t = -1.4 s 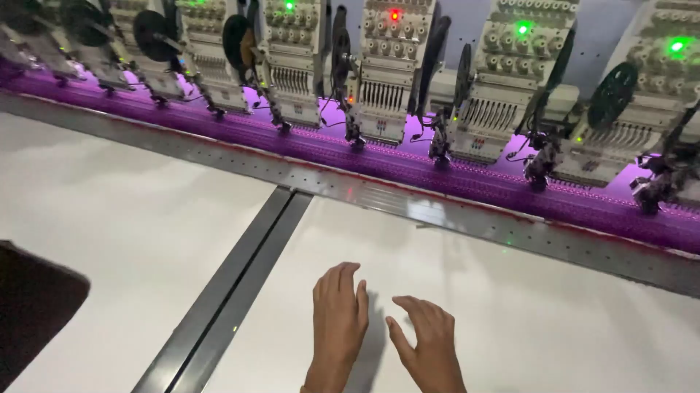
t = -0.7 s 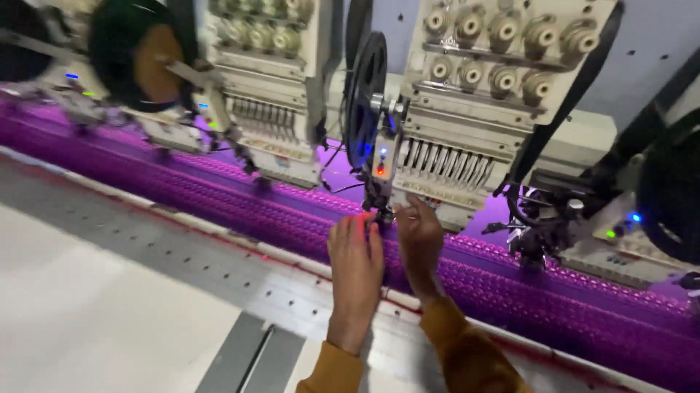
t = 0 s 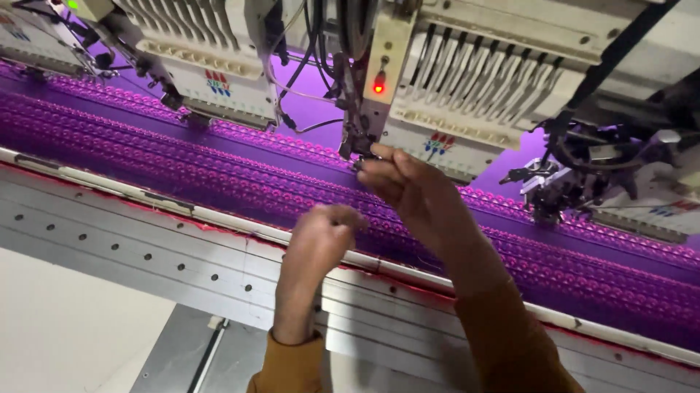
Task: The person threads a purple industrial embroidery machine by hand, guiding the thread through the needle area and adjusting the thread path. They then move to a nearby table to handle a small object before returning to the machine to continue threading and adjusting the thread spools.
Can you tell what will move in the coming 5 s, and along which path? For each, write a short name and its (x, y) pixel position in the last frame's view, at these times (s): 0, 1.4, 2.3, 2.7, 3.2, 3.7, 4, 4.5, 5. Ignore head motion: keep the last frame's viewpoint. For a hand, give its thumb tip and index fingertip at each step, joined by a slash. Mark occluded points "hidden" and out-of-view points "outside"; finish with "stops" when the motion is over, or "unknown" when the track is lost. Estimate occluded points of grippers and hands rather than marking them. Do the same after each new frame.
thin embroidery thread: (362, 194) (381, 191) (377, 191) (377, 201) (373, 187) (374, 206) (365, 192) (369, 195) (375, 192)
left hand: (348, 228)/(370, 221) (364, 230)/(369, 237) (370, 179)/(386, 186) (365, 194)/(383, 194) (372, 219)/(375, 222) (358, 188)/(387, 180) (356, 226)/(369, 225) (357, 196)/(377, 187) (362, 190)/(384, 183)
right hand: (402, 155)/(374, 145) (399, 169)/(388, 150) (391, 227)/(381, 212) (383, 221)/(374, 212) (398, 158)/(383, 143) (371, 263)/(369, 258) (390, 164)/(379, 148) (370, 218)/(361, 215) (368, 231)/(360, 224)

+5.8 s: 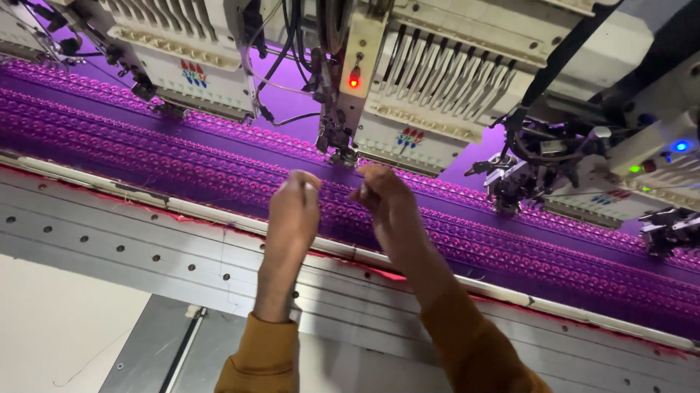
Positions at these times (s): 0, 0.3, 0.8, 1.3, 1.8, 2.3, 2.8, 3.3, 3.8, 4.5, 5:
thin embroidery thread: (337, 188) (334, 189) (366, 180) (354, 180) (367, 181) (364, 185) (365, 160) (359, 164) (359, 156) (356, 161) (345, 167)
left hand: (308, 188)/(319, 187) (305, 174)/(310, 164) (362, 196)/(371, 191) (347, 201)/(355, 209) (366, 168)/(371, 164) (369, 184)/(371, 187) (361, 157)/(363, 159) (357, 163)/(360, 161) (356, 163)/(366, 174) (349, 144)/(353, 152) (336, 168)/(345, 174)
right hand: (373, 176)/(360, 168) (360, 196)/(350, 190) (377, 152)/(367, 141) (360, 170)/(352, 161) (374, 226)/(372, 221) (365, 208)/(352, 200) (381, 166)/(374, 156) (365, 175)/(360, 166) (368, 159)/(367, 159) (346, 192)/(343, 191) (375, 152)/(360, 139)

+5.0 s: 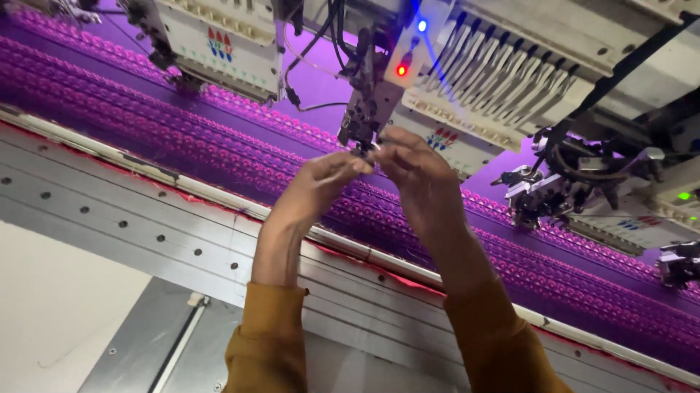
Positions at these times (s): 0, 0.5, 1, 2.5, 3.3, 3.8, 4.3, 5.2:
thin embroidery thread: (372, 159) (381, 150) (386, 156) (387, 153) (391, 157) (379, 160) (383, 152) (386, 145)
left hand: (365, 160)/(373, 167) (357, 160)/(372, 158) (383, 168)/(394, 178) (376, 152)/(381, 153) (397, 147)/(406, 145) (384, 178)/(384, 173) (376, 157)/(377, 158) (379, 145)/(377, 162)
right hand: (405, 147)/(390, 132) (409, 141)/(400, 133) (401, 136)/(387, 127) (402, 161)/(397, 159) (366, 225)/(359, 224) (348, 183)/(367, 169) (399, 156)/(394, 158) (402, 142)/(400, 137)

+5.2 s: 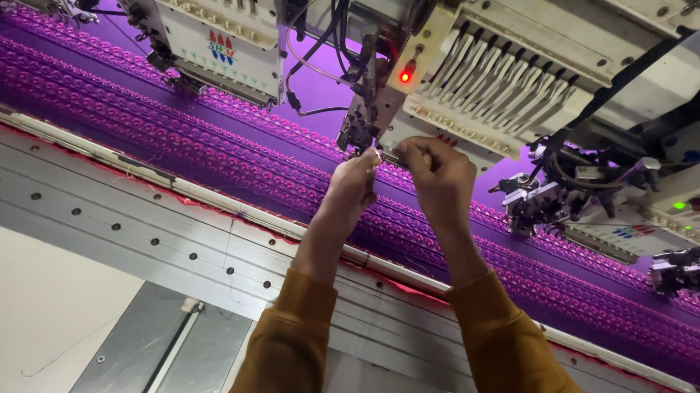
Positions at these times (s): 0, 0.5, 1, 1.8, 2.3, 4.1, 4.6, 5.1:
thin embroidery thread: (385, 154) (385, 153) (384, 152) (385, 154) (385, 156) (384, 167) (343, 185) (367, 185)
left hand: (377, 154)/(375, 170) (378, 150)/(381, 166) (379, 151)/(380, 165) (378, 151)/(381, 163) (379, 154)/(384, 165) (375, 196)/(375, 199) (331, 164)/(329, 159) (357, 200)/(362, 197)
right hand: (401, 152)/(399, 146) (404, 146)/(404, 140) (398, 144)/(396, 141) (402, 148)/(399, 150) (399, 149)/(397, 152) (403, 164)/(393, 155) (356, 211)/(352, 208) (384, 177)/(381, 176)

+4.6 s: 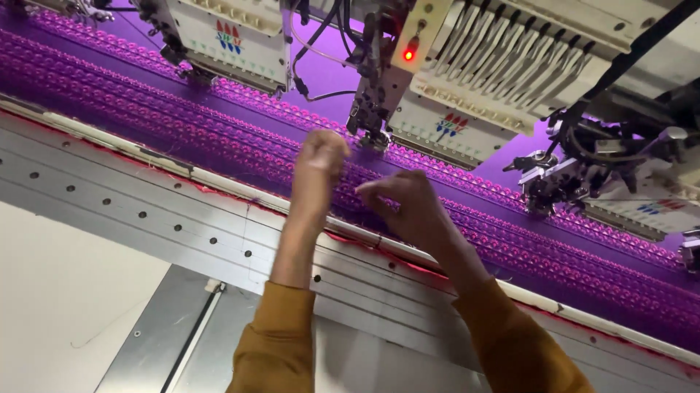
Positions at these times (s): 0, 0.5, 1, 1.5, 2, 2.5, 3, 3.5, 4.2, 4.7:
thin embroidery thread: (352, 169) (378, 169) (381, 172) (385, 167) (378, 177) (370, 162) (367, 160) (364, 164) (367, 167) (363, 153)
left hand: (340, 148)/(338, 144) (368, 184)/(373, 181) (367, 172)/(379, 176) (385, 167)/(391, 165) (375, 174)/(385, 171) (365, 163)/(371, 161) (367, 162)/(371, 160) (360, 160)/(359, 171) (364, 164)/(361, 171) (342, 143)/(337, 149)
right hand: (366, 194)/(361, 192) (394, 160)/(392, 159) (388, 174)/(389, 172) (417, 216)/(418, 185) (381, 183)/(374, 184) (382, 171)/(373, 161) (375, 174)/(364, 151) (368, 166)/(364, 162) (370, 170)/(369, 165) (385, 165)/(382, 162)

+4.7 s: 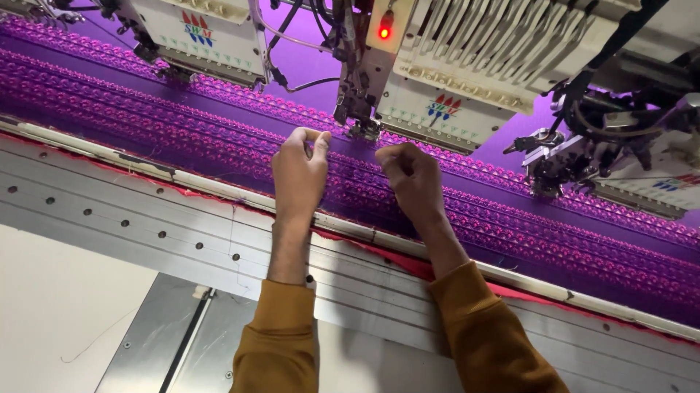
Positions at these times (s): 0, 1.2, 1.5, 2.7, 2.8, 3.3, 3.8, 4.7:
thin embroidery thread: (354, 145) (363, 141) (363, 142) (383, 131) (382, 131) (386, 136) (361, 145) (374, 155)
left hand: (331, 137)/(328, 143) (343, 146)/(340, 153) (343, 147)/(339, 154) (372, 134)/(383, 127) (374, 132)/(383, 126) (374, 133)/(374, 132) (322, 141)/(318, 138) (357, 174)/(364, 167)
right hand: (379, 156)/(376, 154) (392, 143)/(389, 142) (391, 143)/(388, 144) (390, 138)/(391, 158) (391, 138)/(389, 159) (395, 141)/(393, 139) (395, 155)/(391, 136) (395, 155)/(385, 136)

